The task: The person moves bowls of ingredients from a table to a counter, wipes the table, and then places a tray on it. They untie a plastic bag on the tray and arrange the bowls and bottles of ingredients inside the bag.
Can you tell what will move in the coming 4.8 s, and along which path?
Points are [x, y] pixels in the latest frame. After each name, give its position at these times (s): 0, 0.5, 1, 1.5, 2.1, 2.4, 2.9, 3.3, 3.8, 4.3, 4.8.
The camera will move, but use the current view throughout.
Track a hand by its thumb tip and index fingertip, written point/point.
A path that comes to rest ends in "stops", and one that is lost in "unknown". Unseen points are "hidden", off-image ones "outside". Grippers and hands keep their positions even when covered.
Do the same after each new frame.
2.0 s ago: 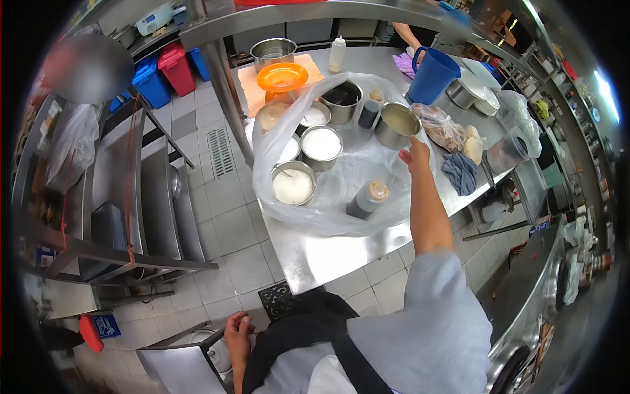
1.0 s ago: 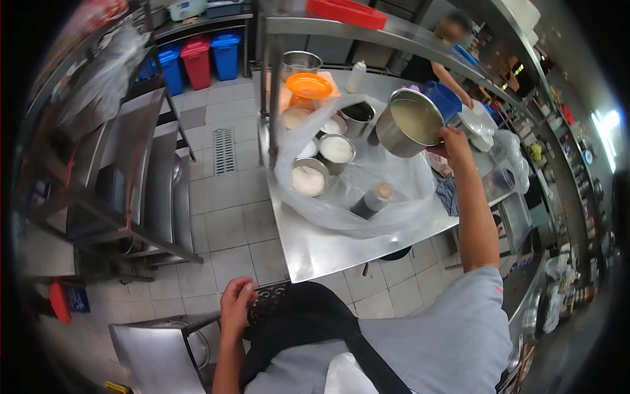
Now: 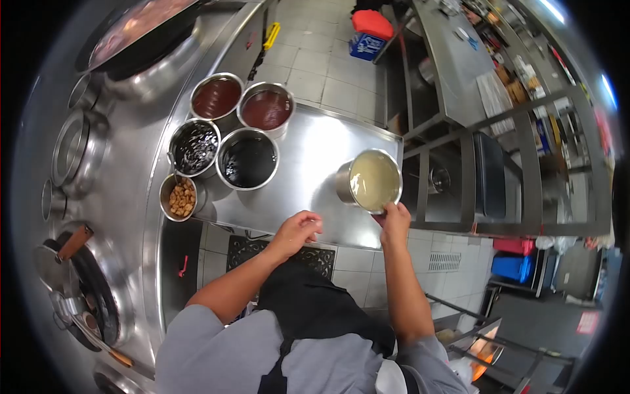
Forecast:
steel pot of pale yellow liquid: [371, 181] [325, 130] [319, 123] stops
steel pot of dark sauce: [451, 391] [451, 391] [451, 391] [451, 391] [451, 391] [451, 391] [450, 391] [450, 393] outside outside [465, 372]
left hand: [318, 223]/[321, 220] [274, 224]/[278, 224] [267, 223]/[272, 222] [308, 216]/[311, 216] [390, 271]/[387, 268] [409, 325]/[406, 323] [403, 338]/[401, 333] [401, 340]/[400, 334] [406, 343]/[405, 338] [425, 366]/[421, 363] [460, 372]/[457, 373]
right hand: [386, 202]/[386, 204] [341, 145]/[343, 146] [334, 138]/[337, 140] [348, 140]/[346, 143] [482, 381]/[484, 378] outside [447, 393]/[444, 393] outside outside outside [462, 387]/[459, 389]

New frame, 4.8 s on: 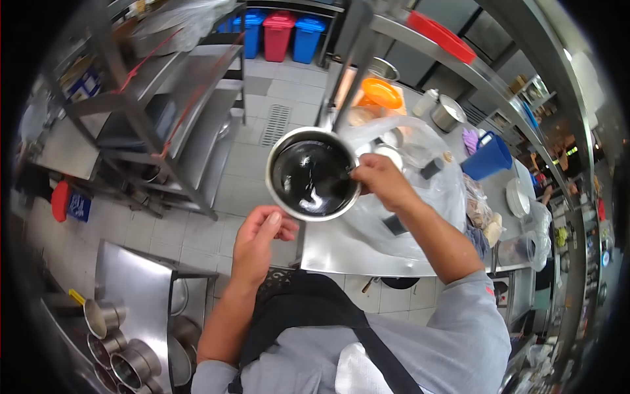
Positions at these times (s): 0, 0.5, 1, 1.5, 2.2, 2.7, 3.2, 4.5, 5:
steel pot of dark sauce: [313, 174] [153, 282] [129, 324] [125, 335] stops
large clear plastic bag: [408, 187] [408, 187] [408, 187] [408, 187] [408, 187] [408, 187] [408, 187] [390, 182] [388, 186]
left hand: [276, 214]/[284, 212] [145, 316]/[151, 316] [132, 353]/[133, 351] [134, 373]/[134, 364] [134, 374]/[135, 362] [142, 333]/[146, 327] [191, 285]/[190, 278] [312, 176]/[310, 159] [303, 188]/[301, 173]
right hand: [353, 171]/[356, 177] [165, 268]/[168, 271] [133, 310]/[134, 310] [127, 323]/[129, 323] [125, 322]/[128, 323] [132, 294]/[138, 293] [307, 217]/[307, 210] [427, 222]/[437, 216] [467, 243]/[478, 249]

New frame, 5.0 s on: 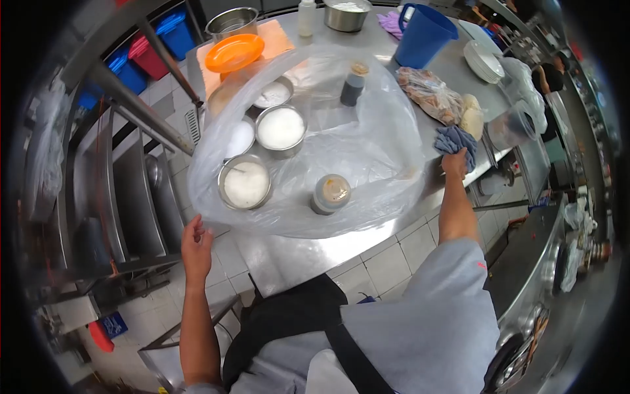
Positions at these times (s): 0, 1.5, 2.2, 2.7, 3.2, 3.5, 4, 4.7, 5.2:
steel bowl of off-white granules with spoon: [245, 183] [245, 183] [245, 183] [245, 183] [245, 183] [245, 183] [244, 183] [278, 182] [299, 199]
steel bowl full of white powder: [281, 130] [281, 130] [281, 130] [281, 130] [281, 130] [281, 130] [281, 130] [277, 129] [316, 132]
wide squeeze bottle of dark sauce: [331, 194] [200, 297] outside stops
slim squeeze bottle of dark sauce: [352, 86] [373, 69] [204, 386] outside hidden hidden hidden hidden hidden
blue-grey cloth: [456, 144] hidden hidden [429, 149] stops
left hand: [210, 231]/[200, 215] [214, 311]/[174, 292] outside outside [192, 343]/[192, 338] [213, 250]/[212, 241] [213, 183]/[216, 184] [258, 196]/[256, 203] [271, 199]/[272, 208]
right hand: [446, 152]/[463, 150] [371, 69]/[387, 45] outside outside [196, 280]/[191, 262] [286, 180]/[291, 171] [270, 180]/[274, 175] [299, 133]/[303, 138] [340, 139]/[339, 142]

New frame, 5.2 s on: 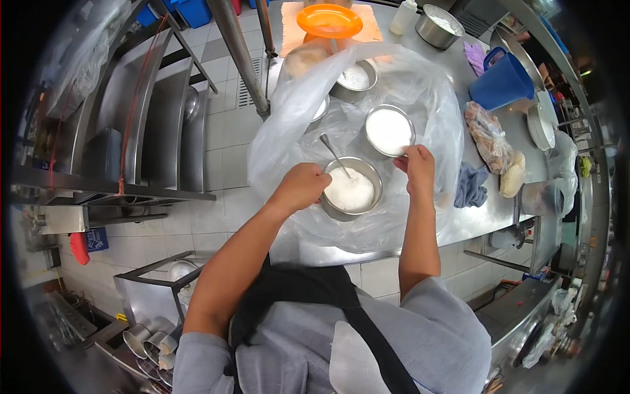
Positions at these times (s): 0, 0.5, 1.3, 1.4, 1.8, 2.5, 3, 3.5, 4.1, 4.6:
steel bowl of off-white granules with spoon: [350, 187] [282, 211] [146, 307] [148, 312] [144, 319] stops
steel bowl full of white powder: [389, 131] [400, 136] [112, 286] [112, 298] [126, 312] stops
steel bowl of white crystals with spoon: [354, 77] hidden hidden hidden hidden hidden hidden [355, 79] [382, 133] [261, 215]
left hand: [325, 178]/[320, 186] [243, 222]/[240, 227] [154, 314]/[155, 313] [154, 316]/[156, 313] [148, 320]/[150, 317] [143, 318]/[150, 319] [155, 297]/[156, 286] [262, 232]/[266, 215] [297, 123]/[284, 100] [238, 278]/[239, 268]
right hand: [406, 147]/[403, 149] [431, 154]/[428, 155] [115, 279]/[117, 279] [115, 292]/[116, 292] [128, 307]/[129, 305] [123, 312]/[126, 307] [176, 243]/[172, 225] [368, 89]/[371, 95] [404, 143]/[401, 149] [282, 211]/[277, 208]

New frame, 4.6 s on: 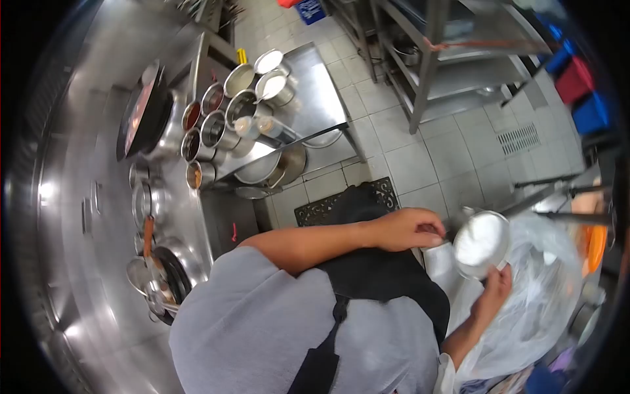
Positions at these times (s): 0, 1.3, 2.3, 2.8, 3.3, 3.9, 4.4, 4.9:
steel bowl of white crystals with spoon: [480, 242] [237, 148] hidden hidden hidden hidden hidden [235, 149]
steel bowl of fine white powder: hidden hidden [549, 264] [521, 297] [522, 298] [513, 292] [517, 306] [415, 116]
steel bowl of yellow powder: [574, 239] [574, 239] [574, 239] [574, 239] [561, 247] [532, 330] [525, 345] [542, 268]
large clear plastic bag: [517, 295] [517, 295] [517, 295] [517, 295] [533, 301] [519, 295] stops
left hand: [436, 244]/[440, 238] [232, 164]/[234, 167] [513, 278]/[516, 271] [507, 268]/[501, 262] [557, 275]/[579, 229] [512, 265]/[507, 259] [513, 277]/[508, 273] [392, 119]/[386, 125]
right hand: [491, 267]/[490, 259] [296, 182]/[303, 177] [543, 274]/[539, 272] [518, 299]/[511, 301] [566, 255]/[562, 252] [519, 346]/[517, 343] [510, 363]/[509, 360] [542, 299]/[541, 297]

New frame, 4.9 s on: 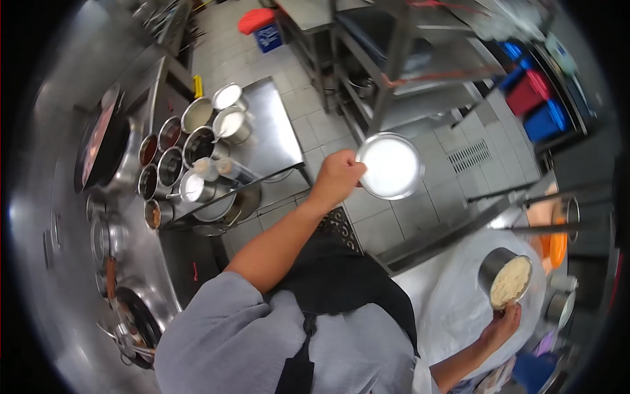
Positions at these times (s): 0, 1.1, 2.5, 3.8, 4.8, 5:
steel bowl of fine white powder: [389, 166] [262, 120] [258, 82] [258, 82] hidden hidden
steel bowl of yellow powder: [507, 279] [256, 81] [259, 107] [257, 103] hidden hidden
large clear plastic bag: [482, 300] [482, 300] [482, 300] [482, 300] [484, 305] [483, 314]
left hand: [363, 166]/[358, 172] [263, 136]/[264, 144] [256, 131]/[264, 126] [233, 191]/[229, 185] [369, 290]/[386, 273] [404, 324]/[439, 310]
right hand: [511, 302]/[510, 300] [273, 82]/[274, 84] [279, 115]/[280, 118] [250, 171]/[246, 149] [423, 368]/[429, 370] [419, 375]/[414, 374]

